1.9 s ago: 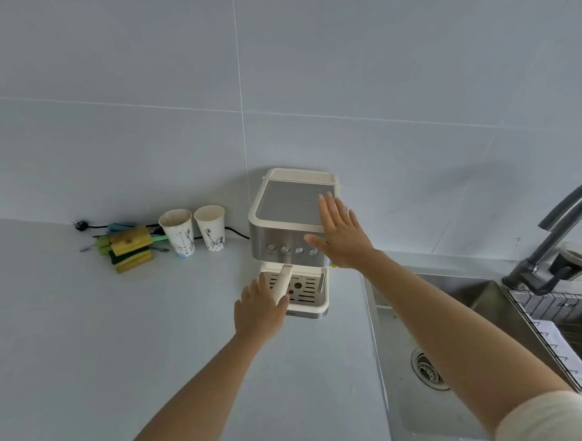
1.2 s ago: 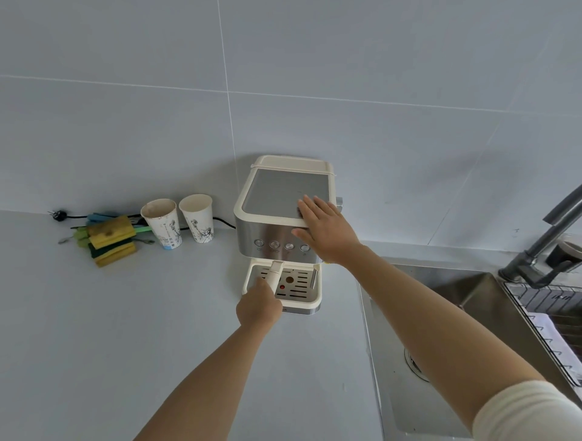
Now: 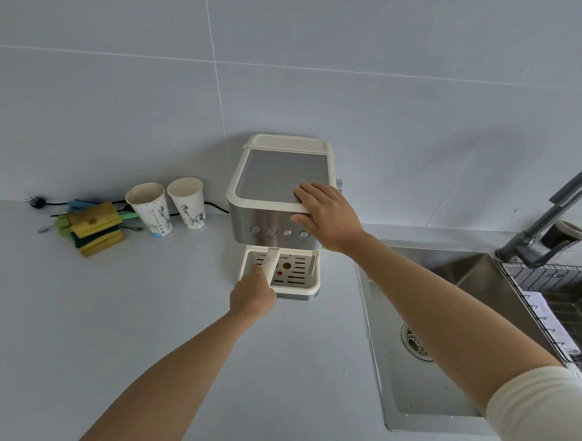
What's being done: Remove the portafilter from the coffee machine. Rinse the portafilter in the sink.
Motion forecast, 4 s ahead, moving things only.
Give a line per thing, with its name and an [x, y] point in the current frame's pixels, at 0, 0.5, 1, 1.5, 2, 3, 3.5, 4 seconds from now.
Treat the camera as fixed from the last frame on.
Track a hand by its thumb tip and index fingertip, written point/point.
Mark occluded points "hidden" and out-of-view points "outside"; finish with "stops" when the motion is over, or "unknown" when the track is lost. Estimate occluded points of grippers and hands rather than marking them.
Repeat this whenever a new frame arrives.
portafilter with cream handle: [270, 262] [244, 253] [244, 256] [250, 284] [275, 308] [458, 290] [471, 276] [469, 272]
left hand: [262, 288]/[257, 274] [226, 266]/[231, 250] [220, 269]/[225, 258] [218, 302]/[220, 292] [249, 330]/[245, 321] [451, 310]/[435, 301] [465, 294]/[452, 290] [461, 289]/[448, 283]
right hand: [293, 213]/[301, 198] [294, 212]/[301, 197] [293, 216]/[302, 200] [289, 215]/[299, 193] [302, 208]/[318, 172] [549, 263]/[560, 247] [554, 232]/[535, 246] [555, 248]/[543, 248]

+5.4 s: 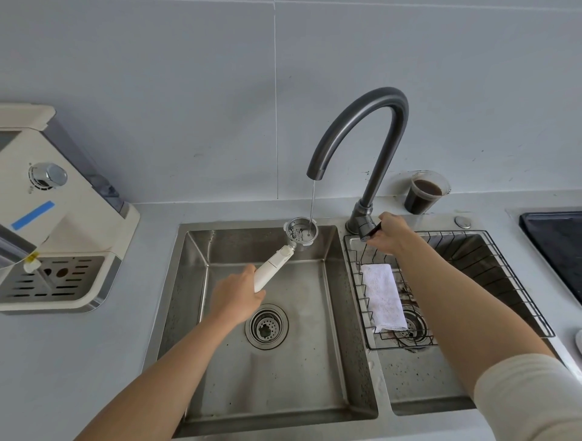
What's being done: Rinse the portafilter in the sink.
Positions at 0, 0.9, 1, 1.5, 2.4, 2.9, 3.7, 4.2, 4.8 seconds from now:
portafilter with cream handle: [278, 259] [285, 253] [287, 251] [290, 250] [286, 245] [271, 234] [264, 219] [278, 245] [284, 262]
dark gray faucet lever: [374, 229] [382, 221] stops
left hand: [262, 283]/[251, 274] [269, 273]/[259, 259] [271, 271]/[260, 258] [276, 271]/[263, 261] [265, 263]/[260, 253] [250, 249]/[242, 234] [223, 260]/[224, 238] [256, 268]/[255, 263] [272, 289]/[272, 285]
right hand: [375, 218]/[372, 218] [319, 212]/[310, 218] [316, 211]/[310, 218] [321, 211]/[317, 217] [320, 208]/[312, 215] [315, 210]/[302, 204] [313, 209]/[303, 198] [314, 211]/[306, 215] [319, 219]/[314, 229]

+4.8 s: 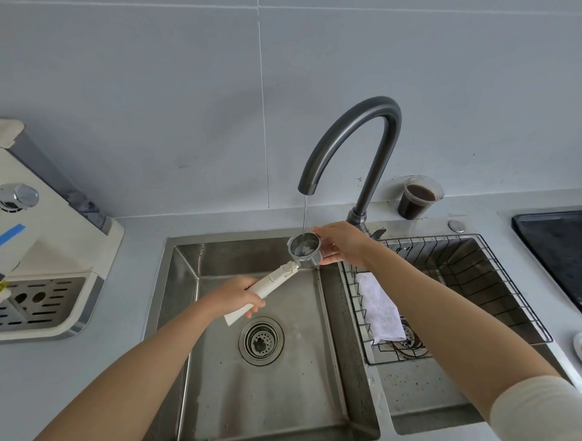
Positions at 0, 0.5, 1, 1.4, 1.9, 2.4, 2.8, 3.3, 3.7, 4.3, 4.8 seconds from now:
portafilter with cream handle: [277, 276] [294, 253] [270, 240] [255, 245] [267, 268] [292, 254] [293, 248] [297, 236] [301, 227] [294, 251] [285, 284]
left hand: [265, 307]/[265, 302] [283, 276]/[279, 267] [254, 255]/[247, 240] [234, 258]/[226, 247] [256, 291]/[251, 290] [290, 284]/[287, 280] [304, 275]/[300, 270] [313, 265]/[310, 258] [323, 250]/[318, 246] [315, 279]/[309, 275] [292, 307]/[287, 306]
right hand: [312, 231]/[307, 241] [322, 213]/[316, 220] [317, 218]/[306, 211] [303, 224]/[290, 223] [305, 224]/[302, 236] [310, 201]/[303, 211] [292, 188]/[282, 193] [272, 182]/[271, 186] [267, 181]/[259, 181] [280, 192]/[272, 201] [307, 228]/[294, 230]

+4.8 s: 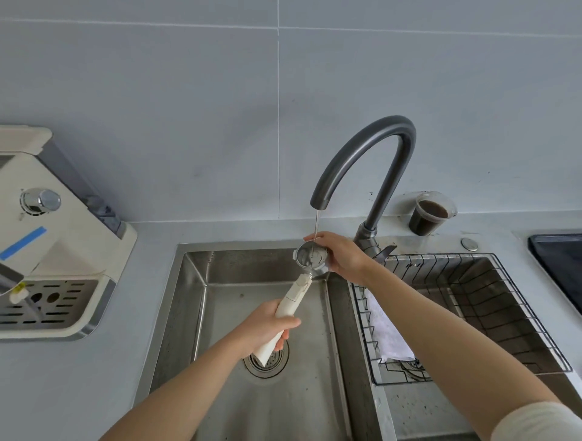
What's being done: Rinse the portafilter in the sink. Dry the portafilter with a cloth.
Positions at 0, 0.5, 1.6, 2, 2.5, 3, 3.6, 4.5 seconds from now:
portafilter with cream handle: [293, 296] [277, 290] [281, 278] [274, 279] [254, 255] [256, 275] [281, 304] [285, 302]
left hand: [299, 321]/[294, 319] [271, 317]/[262, 314] [277, 305]/[268, 304] [261, 298]/[253, 292] [209, 278]/[209, 267] [212, 299]/[220, 289] [272, 319]/[257, 304] [290, 314]/[283, 324]
right hand: [317, 241]/[304, 242] [309, 245]/[296, 247] [390, 215]/[385, 241] [322, 242]/[316, 261] [306, 267]/[297, 244] [297, 297]/[296, 266] [317, 288]/[312, 284] [381, 312]/[394, 316]

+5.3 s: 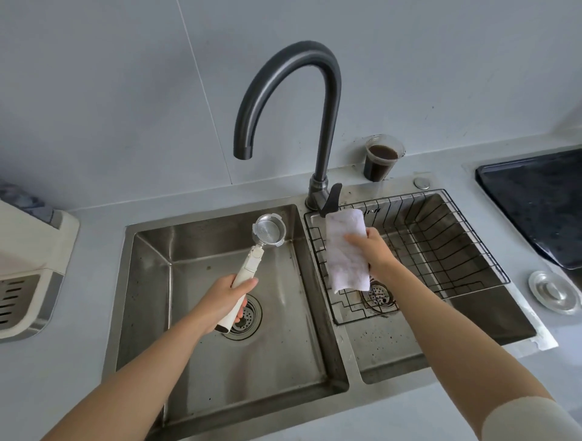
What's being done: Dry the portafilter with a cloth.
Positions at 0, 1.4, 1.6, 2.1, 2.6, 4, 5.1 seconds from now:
portafilter with cream handle: [249, 266] [222, 251] [221, 246] [225, 247] [209, 256] [219, 226] [249, 225]
white cloth: [346, 249] [241, 220] [238, 207] [245, 212] [263, 241] [256, 236] [255, 216]
left hand: [257, 279]/[251, 289] [219, 257]/[231, 286] [226, 240]/[235, 269] [231, 241]/[233, 271] [212, 268]/[196, 282] [228, 232]/[226, 253] [221, 227]/[226, 241]
right hand: [342, 233]/[351, 233] [257, 181]/[240, 177] [241, 194]/[242, 181] [246, 199]/[255, 180] [263, 196]/[240, 204] [282, 200]/[253, 208] [257, 196]/[247, 204]

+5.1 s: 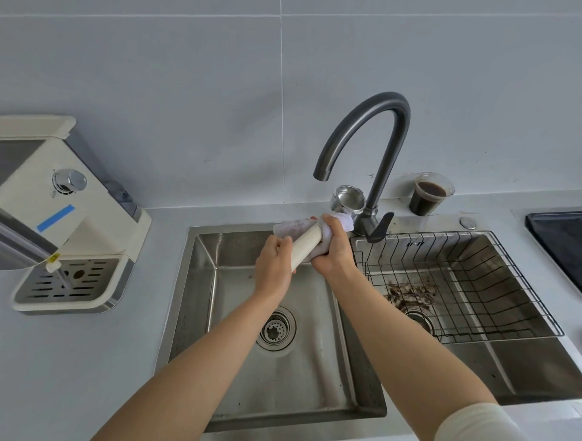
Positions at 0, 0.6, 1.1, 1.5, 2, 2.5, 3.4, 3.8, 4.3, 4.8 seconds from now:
portafilter with cream handle: [311, 237] [315, 222] [290, 241] [271, 239] [245, 256] [266, 281] [275, 281] [270, 275] stops
white cloth: [318, 230] [313, 241] [287, 283] [284, 293] [313, 283] [310, 236] [316, 251] [299, 236] [302, 244] [327, 263]
left hand: [286, 236]/[290, 249] [277, 235]/[290, 240] [288, 230]/[296, 248] [282, 233]/[287, 246] [254, 248]/[257, 258] [282, 292]/[278, 292] [286, 290]/[283, 288] [282, 285]/[278, 286] [283, 286]/[281, 285] [278, 283]/[275, 279]
right hand: [318, 214]/[310, 219] [289, 235]/[286, 233] [282, 266]/[281, 261] [266, 281]/[265, 275] [298, 255]/[301, 261] [301, 232]/[309, 217] [305, 241]/[316, 228] [306, 251]/[298, 219] [306, 243]/[294, 238] [302, 246]/[308, 246]

